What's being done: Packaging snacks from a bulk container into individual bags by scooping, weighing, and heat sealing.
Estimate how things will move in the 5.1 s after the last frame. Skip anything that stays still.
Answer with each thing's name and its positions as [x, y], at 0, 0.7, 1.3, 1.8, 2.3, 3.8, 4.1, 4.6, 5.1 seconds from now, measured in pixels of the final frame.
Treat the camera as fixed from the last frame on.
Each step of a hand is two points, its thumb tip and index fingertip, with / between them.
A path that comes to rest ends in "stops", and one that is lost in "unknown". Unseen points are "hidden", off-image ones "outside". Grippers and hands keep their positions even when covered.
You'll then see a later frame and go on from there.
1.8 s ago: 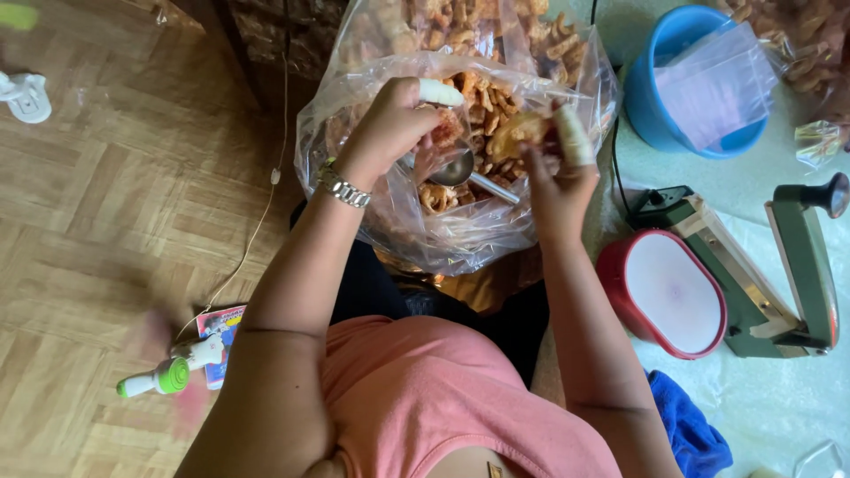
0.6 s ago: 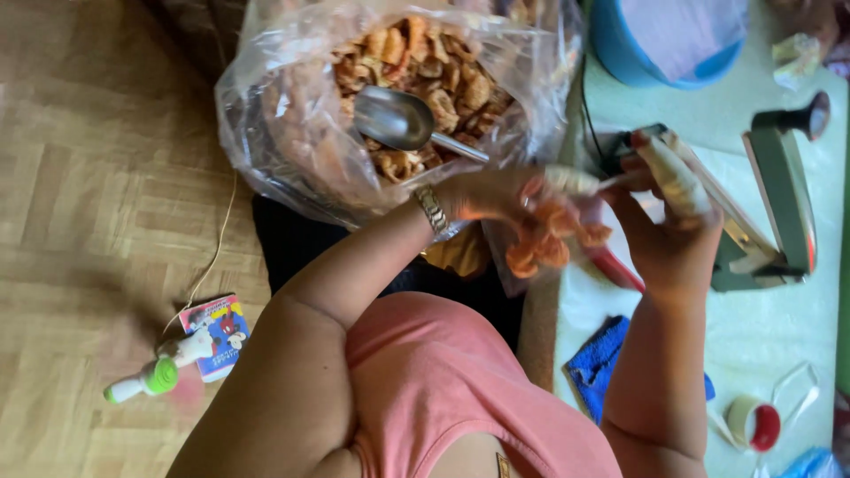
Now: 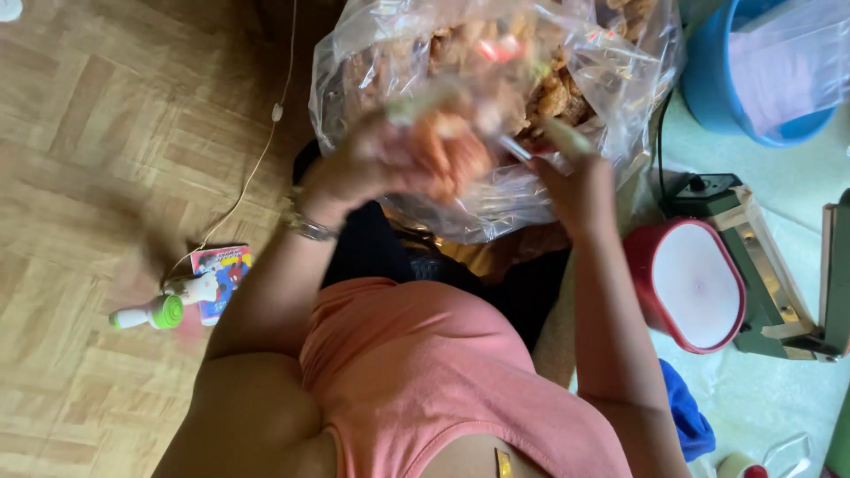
small clear snack bag: [449, 143] [452, 125] [542, 201] [547, 215] [531, 240] [456, 155] [493, 188] [517, 214] [533, 242]
fried snack piece: hidden [570, 143] [631, 187] hidden hidden hidden hidden hidden hidden
fried snack piece: hidden hidden hidden hidden hidden [513, 104] [631, 179] [587, 213] hidden
left hand: [448, 193]/[459, 102] [447, 174]/[449, 94] [498, 226]/[541, 153] [521, 238]/[550, 172] [531, 288]/[517, 237] [463, 211]/[455, 138] [474, 224]/[504, 152] [491, 244]/[533, 178] [503, 272]/[554, 215]
right hand: [532, 164]/[541, 121] [596, 166]/[641, 114] [682, 200]/[748, 147] [580, 216]/[601, 182] [562, 239]/[569, 205] [496, 167]/[508, 163] [654, 172]/[727, 133] [607, 222]/[626, 159] [603, 233]/[625, 191]

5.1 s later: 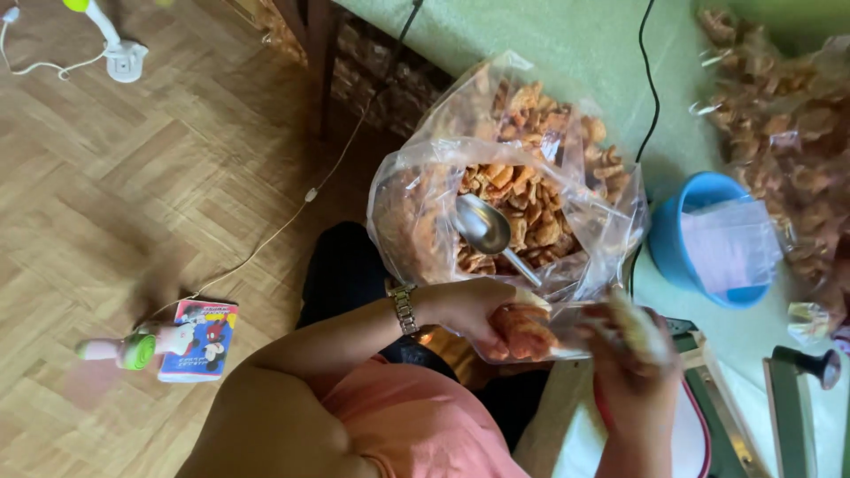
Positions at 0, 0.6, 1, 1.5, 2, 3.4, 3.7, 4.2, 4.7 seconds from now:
small clear snack bag: [530, 331] [702, 380] [749, 393] [717, 403] [717, 420] [690, 407] stops
green heat sealer with lever arm: [750, 412] [750, 412] [750, 412] [750, 412] [750, 412] [727, 394] [716, 387] [718, 391] [737, 400]
left hand: [498, 357]/[549, 314] [688, 409]/[722, 362] [737, 437]/[787, 374] [769, 391]/[785, 366] [775, 416]/[798, 402] [708, 349]/[720, 334] [730, 339]/[733, 352] [754, 340]/[740, 323] [846, 359]/[760, 350]
right hand: [589, 334]/[609, 302] [722, 418]/[749, 376] [793, 445]/[826, 425] [767, 407]/[815, 402] [762, 431]/[833, 423] [748, 399]/[742, 385] [758, 401]/[731, 373] [758, 388]/[737, 375] [745, 380]/[733, 392]

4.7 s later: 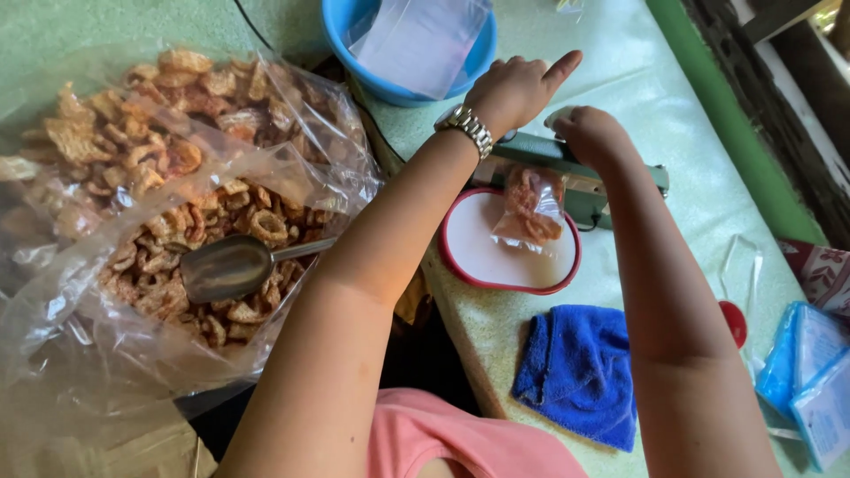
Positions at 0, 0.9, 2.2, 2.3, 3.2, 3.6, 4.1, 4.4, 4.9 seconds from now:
small clear snack bag: [531, 207] [531, 207] [536, 212] [527, 213] [469, 239] [460, 216] [538, 208] stops
green heat sealer with lever arm: [555, 166] [554, 164] [565, 193] [565, 193] [565, 193] [565, 193] [550, 154] [543, 161] [539, 162]
left hand: [577, 58]/[532, 106] [573, 47]/[538, 96] [512, 259]/[492, 180] [510, 271]/[488, 189] [489, 288]/[465, 231] [475, 226]/[465, 214] [564, 201]/[538, 202] [570, 199]/[548, 204] [553, 200]/[538, 202]
right hand: [556, 125]/[561, 141] [555, 126]/[556, 138] [523, 256]/[556, 205] [522, 261]/[549, 212] [534, 221]/[585, 154] [593, 144]/[621, 94] [526, 87]/[530, 102] [492, 117]/[503, 136] [493, 113]/[512, 138]

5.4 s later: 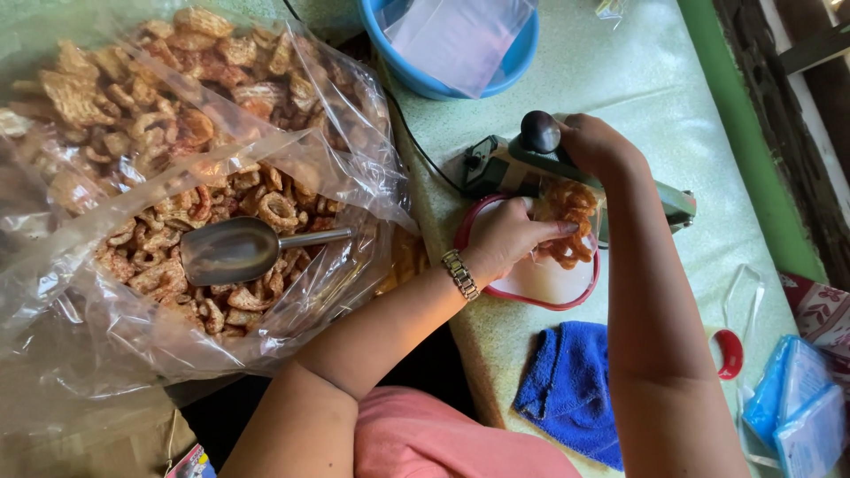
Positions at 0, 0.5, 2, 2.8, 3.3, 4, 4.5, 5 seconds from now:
small clear snack bag: [568, 220] [565, 220] [446, 251] [452, 274] hidden hidden hidden hidden
green heat sealer with lever arm: [574, 175] [574, 171] [598, 210] stops
left hand: [583, 224]/[562, 217] [581, 227]/[565, 220] [453, 272]/[435, 249] [356, 138]/[348, 116] [445, 85]/[454, 90] [479, 28]/[460, 24] unknown
right hand: [534, 118]/[552, 144] [565, 105]/[566, 114] [461, 291]/[473, 245] [516, 287]/[488, 284] [585, 307]/[582, 266] [532, 332]/[520, 297] [449, 321]/[441, 289] [337, 232]/[349, 234]

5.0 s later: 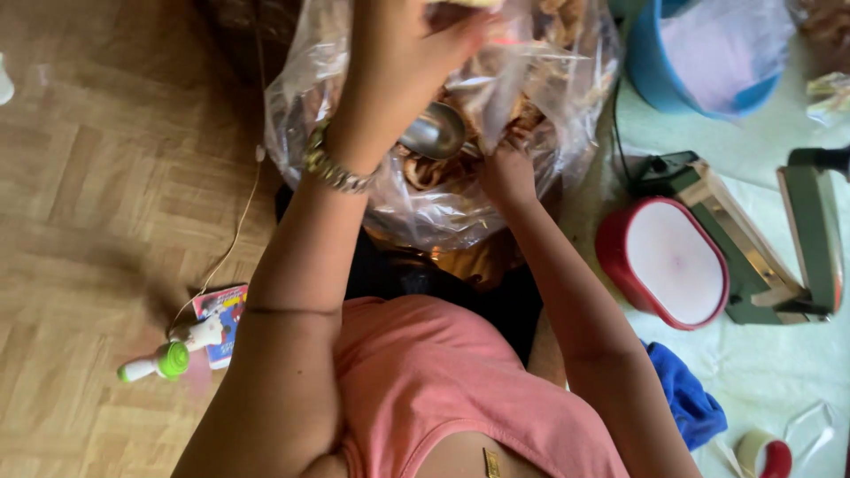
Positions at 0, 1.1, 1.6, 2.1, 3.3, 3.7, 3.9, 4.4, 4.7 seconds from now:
small clear snack bag: hidden [373, 95] [374, 77] [432, 100] [492, 139] [484, 137] [490, 139] [440, 94] [482, 114]
metal scoop: [436, 131] [450, 166] [444, 165] [501, 150] [529, 151] [519, 137] [519, 140] [495, 137] [433, 122]
right hand: [487, 163]/[496, 171] [510, 175]/[510, 190] [482, 190]/[490, 189] [538, 202]/[543, 183] [598, 192]/[603, 193] [604, 166]/[602, 164] [622, 141]/[605, 145] [553, 164]/[574, 176] [477, 159]/[481, 154]

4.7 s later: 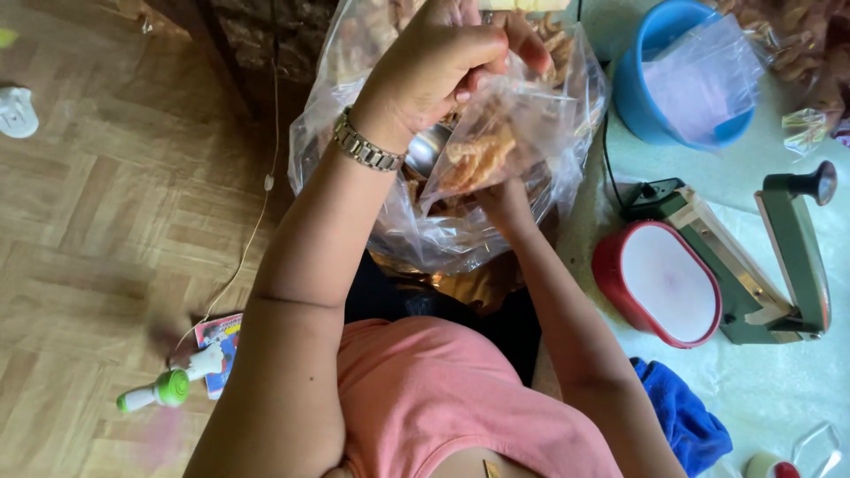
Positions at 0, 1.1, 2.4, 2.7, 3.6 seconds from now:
small clear snack bag: [486, 141] [763, 281] [640, 194] [568, 206] [401, 139]
left hand: [505, 63]/[495, 38] [778, 306]/[807, 248] [570, 240]/[576, 174] [576, 252]/[571, 188] [420, 155]/[411, 128]
right hand: [478, 185]/[482, 180] [837, 273]/outside [616, 216]/[666, 189] [559, 242]/[623, 200] [547, 169]/[562, 156]

